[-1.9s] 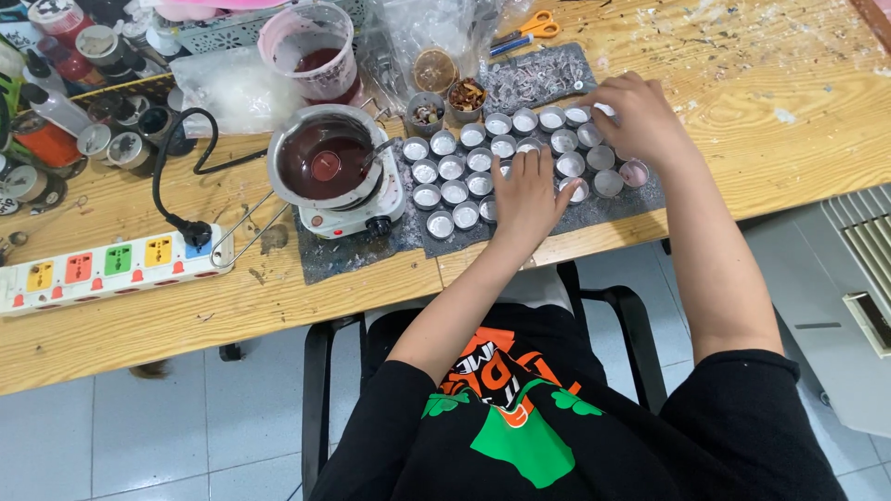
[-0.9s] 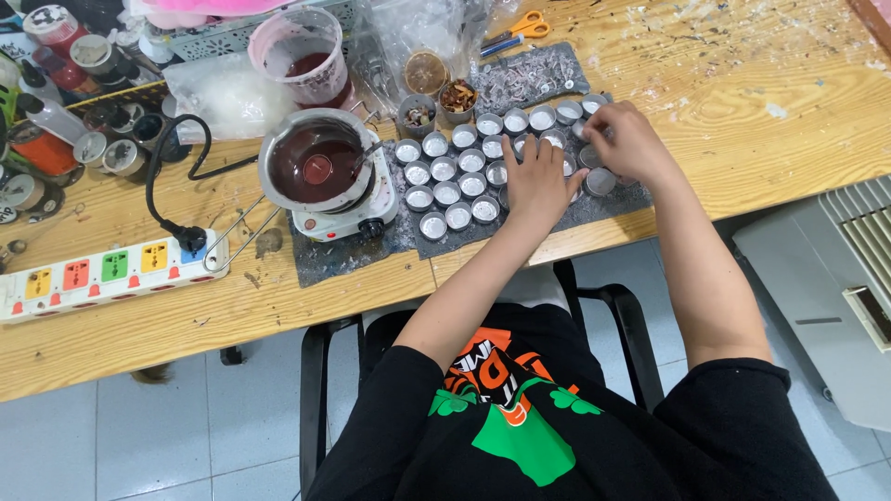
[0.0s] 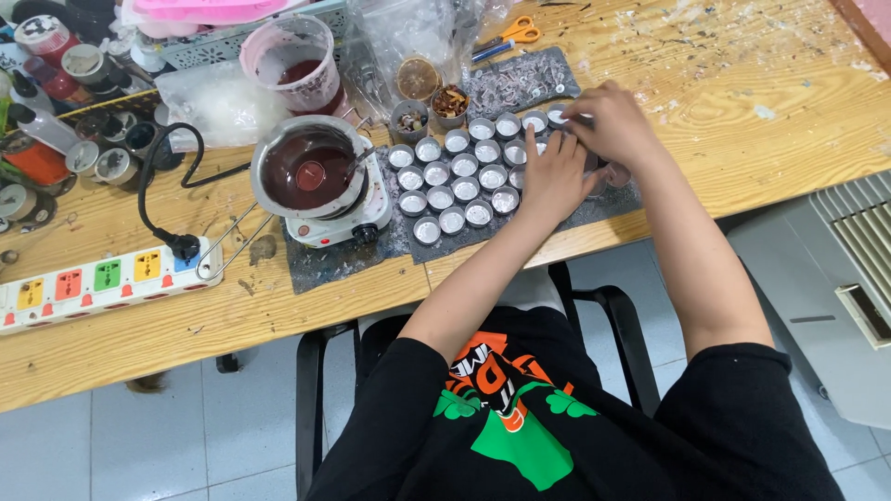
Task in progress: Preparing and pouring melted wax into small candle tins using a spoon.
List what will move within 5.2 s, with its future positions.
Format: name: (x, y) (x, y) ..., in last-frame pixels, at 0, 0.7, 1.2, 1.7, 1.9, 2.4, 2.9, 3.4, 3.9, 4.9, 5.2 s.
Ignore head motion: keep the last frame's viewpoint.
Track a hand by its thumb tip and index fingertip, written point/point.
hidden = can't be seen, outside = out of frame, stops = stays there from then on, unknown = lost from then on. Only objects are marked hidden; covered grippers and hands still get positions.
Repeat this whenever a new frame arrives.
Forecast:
small silver candle tin: hidden (581, 108) (595, 95) (614, 75) (585, 106) stops
small silver candle tin: (593, 183) (593, 183) (593, 183) (593, 183) (593, 183) hidden hidden hidden hidden (595, 171) (612, 156)
left hand: (602, 173)/(576, 140) (600, 169)/(574, 143) (600, 168)/(573, 148) (596, 171)/(571, 147) (590, 165)/(577, 135) (575, 189)/(568, 167) (590, 201)/(581, 187) (590, 197)/(581, 184) (574, 179)/(565, 147) (576, 192)/(575, 164) (575, 195)/(574, 164)
right hand: (567, 128)/(566, 115) (567, 116)/(566, 107) (609, 93)/(611, 94) (614, 78)/(615, 79) (588, 118)/(591, 111) (580, 171)/(585, 164) (578, 165)/(584, 158) (582, 166)/(581, 158) (578, 177)/(576, 166) (601, 186)/(605, 179) (618, 170)/(622, 168)

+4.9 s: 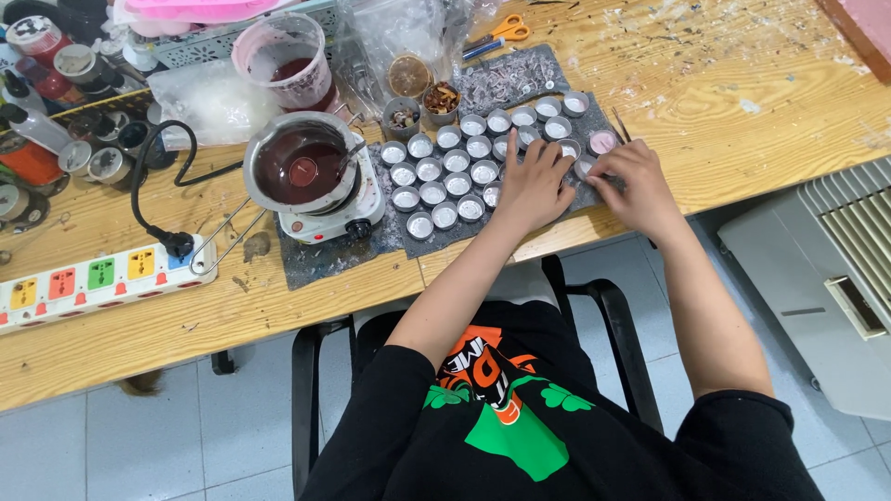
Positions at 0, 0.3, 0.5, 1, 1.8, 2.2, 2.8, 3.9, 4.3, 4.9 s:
metal tweezers: (621, 125) (621, 125) (621, 125) (621, 125) (621, 125) (621, 125) (621, 125) (621, 125) (638, 128) (285, 105)
small silver candle tin: (586, 167) (602, 152) (583, 170) (582, 169) (562, 158) (562, 158) (562, 158) (562, 158) (562, 158) hidden
left hand: (568, 188)/(566, 161) (566, 191)/(566, 161) (570, 191)/(568, 155) (541, 210)/(529, 147) (542, 203)/(522, 132) (540, 186)/(519, 137) (315, 264)/(309, 229) (226, 245)/(235, 235) (220, 245)/(230, 233) (233, 248)/(249, 236)
right hand: (591, 182)/(595, 175) (608, 166)/(612, 164) (589, 191)/(588, 181) (573, 197)/(569, 168) (548, 210)/(535, 172) (544, 192)/(529, 148) (413, 192)/(402, 147) (637, 142)/(646, 139) (643, 158)/(653, 155) (377, 136)/(368, 117)

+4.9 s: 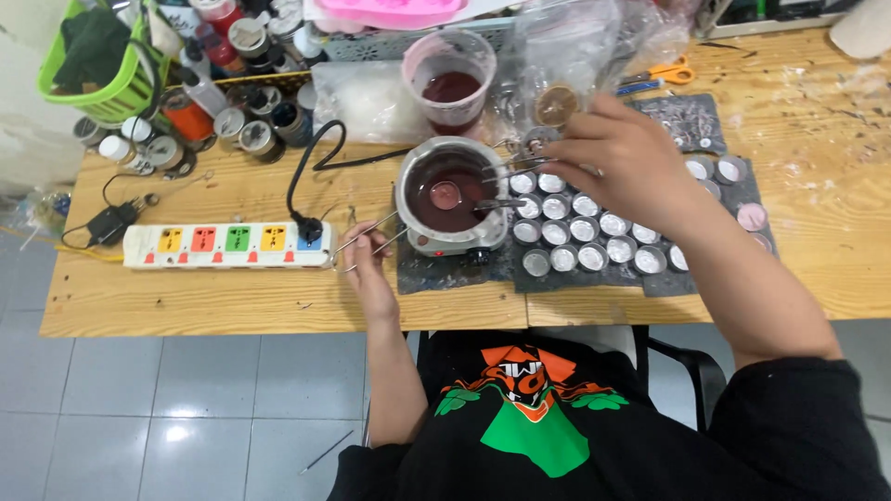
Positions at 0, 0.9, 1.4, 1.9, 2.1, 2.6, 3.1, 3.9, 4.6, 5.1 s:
metal tweezers: (536, 163) (446, 182) (467, 156) (438, 187) (432, 184) (437, 190) (462, 159) (447, 172) (469, 193) (481, 169)
round pink wax piece: hidden (433, 195) (447, 166) (431, 210) (433, 207) (432, 207) (460, 174) (447, 181) (463, 215) (462, 192)
right hand: (548, 171)/(545, 150) (471, 183)/(474, 171) (496, 153)/(501, 147) (463, 182)/(469, 176) (457, 177)/(463, 171) (464, 184)/(467, 175) (501, 156)/(507, 149) (485, 163)/(492, 160) (503, 175)/(502, 171) (509, 156)/(513, 151)

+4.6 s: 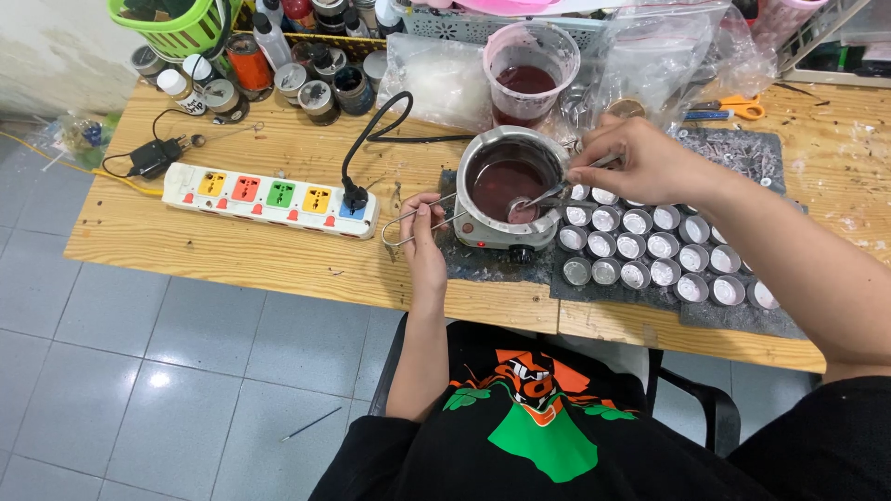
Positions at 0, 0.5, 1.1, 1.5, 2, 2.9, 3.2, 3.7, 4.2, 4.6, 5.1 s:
metal tweezers: (557, 189) (570, 167) (560, 180) (546, 183) (533, 173) (528, 158) (520, 165) (526, 147) (520, 155) (534, 155) (538, 180)
round pink wax piece: (522, 212) (524, 189) (522, 180) (521, 174) (519, 166) (500, 167) (498, 166) (504, 149) (505, 154) (505, 157) (511, 190)
right hand: (574, 179)/(571, 175) (581, 161)/(584, 156) (574, 182)/(584, 169) (557, 188)/(563, 169) (551, 180)/(565, 177) (547, 166)/(558, 153) (535, 170)/(547, 164) (543, 159)/(549, 148) (558, 173)/(554, 170) (549, 163)/(559, 159) (551, 189)/(560, 174)

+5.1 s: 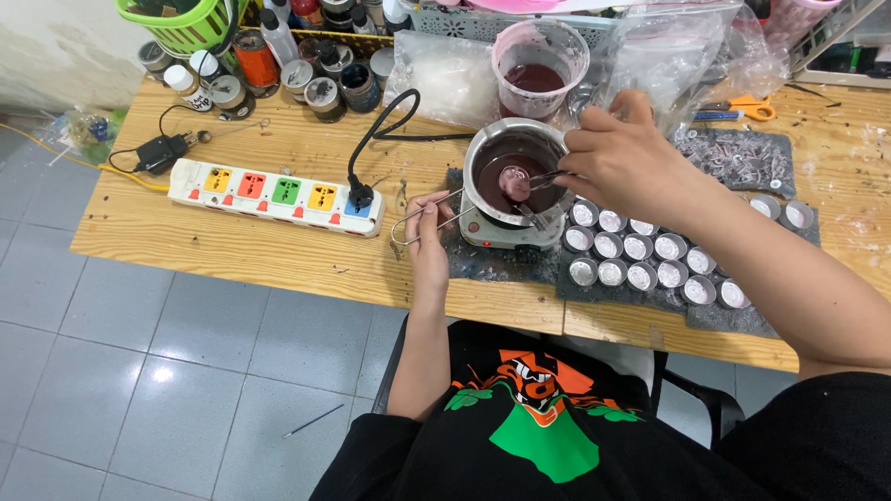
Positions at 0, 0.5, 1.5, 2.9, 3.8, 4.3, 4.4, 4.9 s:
metal tweezers: (546, 178) (551, 174) (554, 174) (556, 177) (546, 185) (544, 189) (549, 188) (623, 181)
metal spoon: (532, 217) (532, 217) (532, 217) (556, 160) (558, 156) stops
round pink wax piece: (518, 188) (524, 184) (532, 204) hidden hidden hidden hidden hidden
left hand: (430, 202)/(447, 198) (429, 203)/(445, 197) (429, 206)/(445, 199) (428, 209)/(438, 200) (419, 214)/(402, 196) (446, 225)/(425, 194) stops
right hand: (559, 187)/(568, 172) (562, 182)/(570, 165) (577, 167)/(582, 155) (613, 159)/(600, 155) (597, 152)/(593, 134) (573, 196)/(581, 181) (582, 190)/(589, 180) (678, 184)/(681, 174)

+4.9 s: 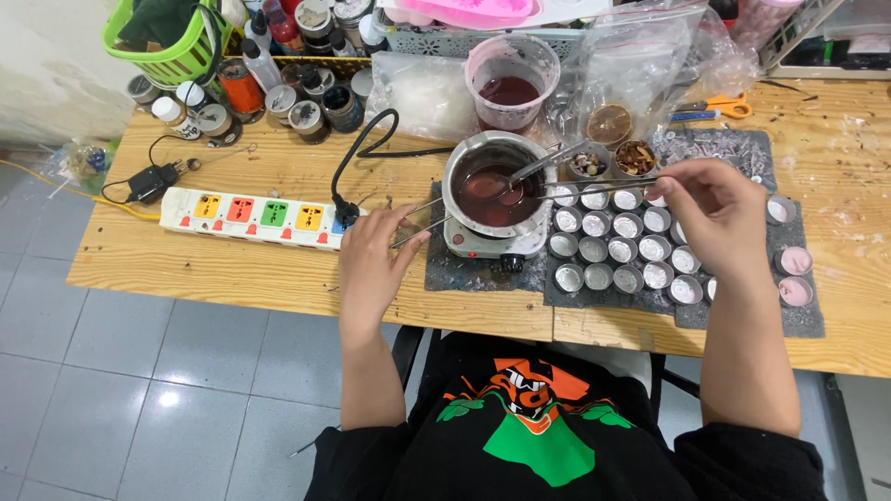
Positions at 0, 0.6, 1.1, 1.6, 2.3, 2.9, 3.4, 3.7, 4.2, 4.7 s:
metal tweezers: (601, 186) (782, 184) (792, 176) (772, 170) (752, 168) stops
metal spoon: (536, 167) (536, 167) (536, 167) (536, 167) (521, 169) (524, 178) (517, 192) (521, 191) (526, 162) (538, 196)
left hand: (428, 237)/(413, 205) (430, 237)/(416, 209) (428, 235)/(415, 208) (425, 236)/(410, 211) (451, 238)/(433, 211) (460, 241)/(439, 213) stops
right hand: (657, 185)/(659, 176) (812, 204)/(820, 202) (832, 195)/(835, 193) (800, 172)/(807, 172) (538, 162)/(525, 158) (555, 194)/(538, 177) (546, 206)/(530, 193) (540, 205)/(530, 191) (558, 194)/(543, 177) (584, 159)/(566, 174)

